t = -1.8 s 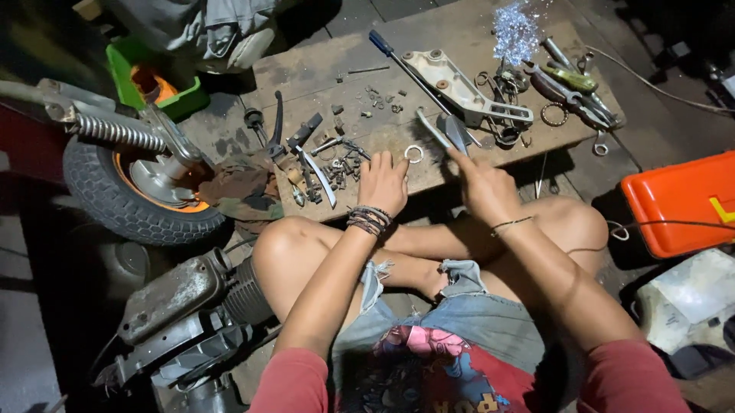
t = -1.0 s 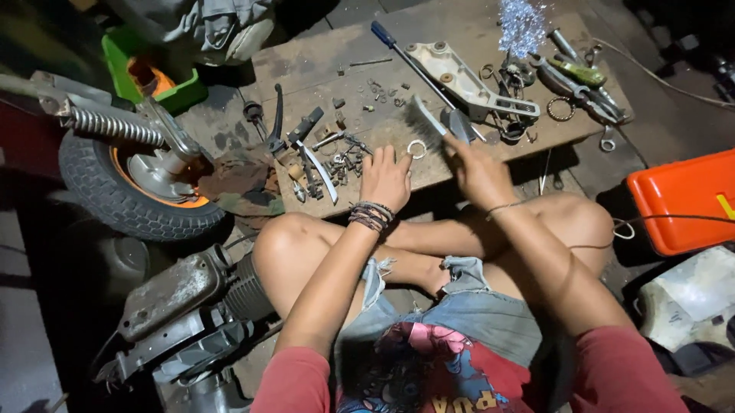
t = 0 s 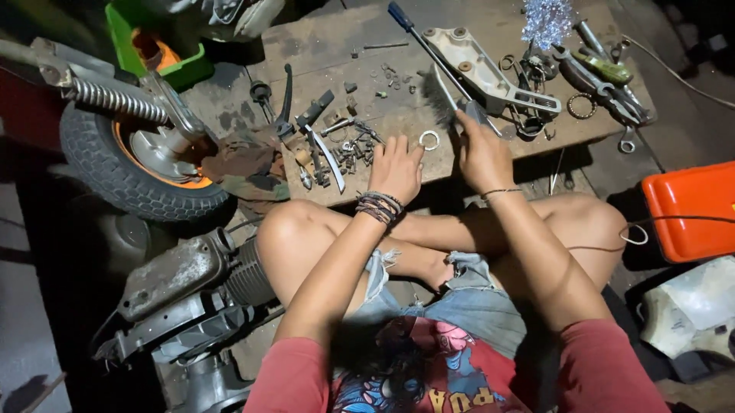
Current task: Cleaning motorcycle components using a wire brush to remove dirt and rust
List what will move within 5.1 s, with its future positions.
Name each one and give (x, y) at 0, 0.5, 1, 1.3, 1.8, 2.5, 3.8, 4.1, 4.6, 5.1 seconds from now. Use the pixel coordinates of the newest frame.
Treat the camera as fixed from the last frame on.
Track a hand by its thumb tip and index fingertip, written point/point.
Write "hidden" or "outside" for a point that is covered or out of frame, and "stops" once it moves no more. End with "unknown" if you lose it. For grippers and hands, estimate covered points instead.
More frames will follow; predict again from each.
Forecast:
wire brush: (450, 101) (433, 114) (444, 107) (460, 110) (454, 128) (459, 121) (453, 121) (459, 115) (477, 118) (479, 121)
left hand: (421, 165)/(419, 149) (420, 164)/(416, 152) (421, 164)/(417, 151) (421, 163)/(419, 149) (419, 163)/(419, 146) (420, 166)/(418, 147) (421, 166)/(418, 148) (421, 164)/(418, 149) (421, 153)/(415, 147) (430, 148)/(419, 138)
right hand: (466, 143)/(458, 114) (454, 151)/(442, 123) (461, 155)/(453, 118) (478, 157)/(470, 122) (470, 166)/(463, 140) (475, 159)/(468, 131) (469, 161)/(462, 130) (472, 156)/(465, 127) (491, 163)/(491, 132) (490, 165)/(494, 135)

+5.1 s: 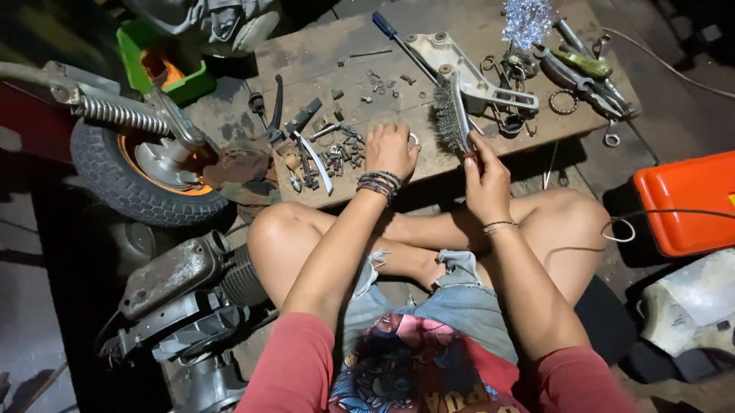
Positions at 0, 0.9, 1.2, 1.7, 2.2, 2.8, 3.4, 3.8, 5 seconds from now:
wire brush: (456, 119) (441, 109) (435, 108) (427, 128) (434, 126) (450, 120) (445, 123) (439, 147) (439, 127)
left hand: (415, 149)/(403, 139) (406, 157)/(403, 153) (406, 159)/(402, 153) (406, 163)/(402, 153) (408, 165)/(403, 152) (408, 163)/(402, 153) (408, 166)/(403, 148) (409, 164)/(402, 148) (409, 166)/(402, 155)
right hand: (470, 162)/(471, 133) (457, 151)/(449, 120) (455, 146)/(444, 119) (450, 164)/(438, 141) (461, 160)/(445, 135) (472, 159)/(460, 131) (469, 159)/(456, 135) (470, 155)/(459, 131) (460, 168)/(448, 140)

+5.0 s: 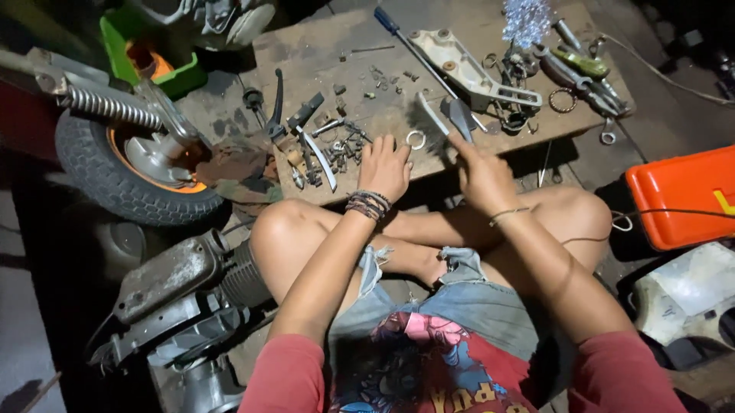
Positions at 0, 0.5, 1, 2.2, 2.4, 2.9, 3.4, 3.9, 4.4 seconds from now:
wire brush: (442, 126) (442, 127) (438, 128) (477, 120) (471, 119) (464, 120) (441, 108) (442, 125) (448, 137)
left hand: (411, 166)/(404, 154) (411, 163)/(403, 149) (410, 166)/(403, 152) (416, 141)/(417, 128) (423, 145)/(411, 129) (416, 151)/(413, 142) (415, 156)/(412, 144) stops
right hand: (463, 168)/(451, 140) (465, 159)/(454, 134) (462, 164)/(451, 139) (493, 159)/(494, 133) (488, 160)/(490, 133) (478, 159)/(476, 133) (469, 144)/(451, 120) (465, 154)/(453, 131) (471, 169)/(463, 146)

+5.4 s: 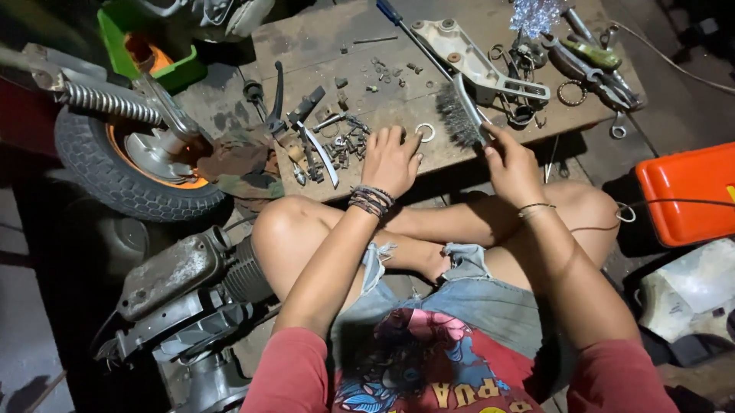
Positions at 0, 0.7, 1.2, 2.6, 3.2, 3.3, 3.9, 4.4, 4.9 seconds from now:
wire brush: (466, 118) (444, 112) (458, 116) (448, 118) (458, 118) (443, 125) (467, 123) (471, 118) (458, 116)
left hand: (420, 157)/(418, 137) (418, 158)/(416, 147) (418, 158)/(416, 144) (419, 159)/(414, 148) (419, 160)/(413, 147) (419, 159)/(413, 149) (420, 151)/(414, 145) (417, 131)/(419, 117) (421, 157)/(419, 146)
right hand: (491, 154)/(484, 125) (465, 148)/(457, 121) (477, 153)/(469, 125) (471, 158)/(463, 129) (476, 153)/(468, 126) (470, 160)/(462, 136) (485, 164)/(483, 137) (486, 162)/(487, 133) (474, 150)/(467, 124)

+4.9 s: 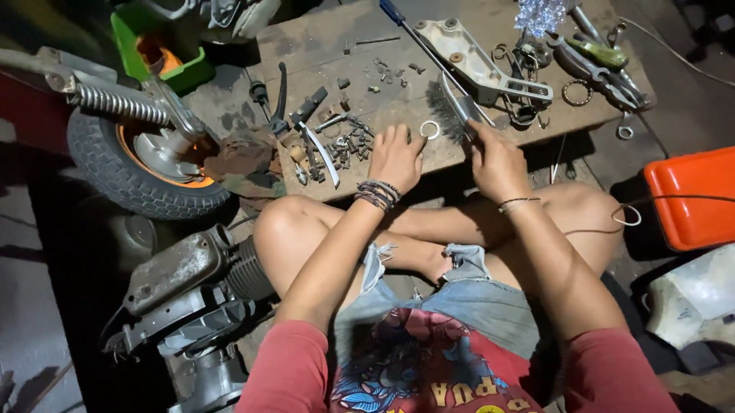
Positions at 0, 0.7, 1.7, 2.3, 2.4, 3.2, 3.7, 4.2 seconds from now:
wire brush: (457, 115) (450, 122) (451, 124) (450, 123) (464, 115) (448, 119) (466, 116) (477, 110)
left hand: (421, 156)/(419, 145) (420, 158)/(417, 150) (420, 157)/(416, 149) (420, 157)/(414, 151) (419, 155)/(415, 148) (419, 154)/(417, 146) (421, 141)/(415, 130) (418, 141)/(416, 133)
right hand: (473, 149)/(466, 123) (471, 160)/(465, 133) (473, 158)/(467, 138) (474, 156)/(467, 134) (487, 150)/(481, 126) (476, 158)/(460, 132) (484, 159)/(483, 129) (494, 152)/(494, 123)

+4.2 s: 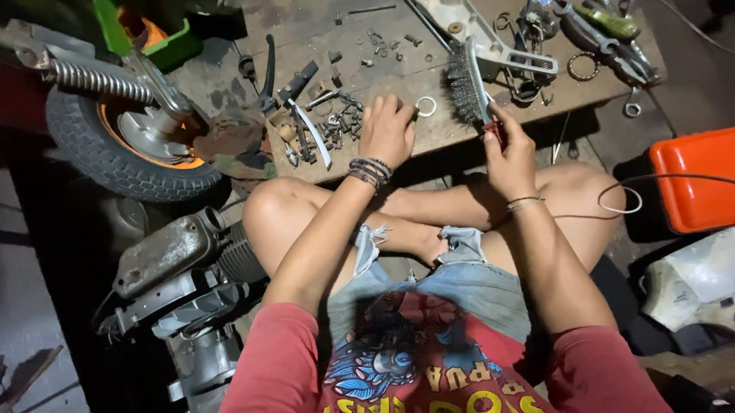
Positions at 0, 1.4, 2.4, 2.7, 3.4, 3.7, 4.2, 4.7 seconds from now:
wire brush: (473, 92) (442, 86) (450, 99) (448, 100) (451, 91) (447, 105) (473, 95) (459, 95)
small silver metal ring washer: (426, 107) (424, 110) (423, 111) (421, 111) (422, 110) (423, 114) (410, 113) (412, 124)
left hand: (412, 125)/(409, 117) (417, 139)/(413, 126) (416, 137)/(409, 128) (414, 135)/(411, 125) (415, 138)/(409, 128) (412, 137)/(410, 126) (404, 119)/(395, 114) (402, 120)/(397, 115)
right hand: (490, 137)/(491, 106) (464, 123)/(456, 95) (475, 138)/(461, 111) (477, 145)/(462, 115) (482, 133)/(465, 112) (485, 143)/(468, 120) (486, 143)/(486, 111) (473, 146)/(472, 118)

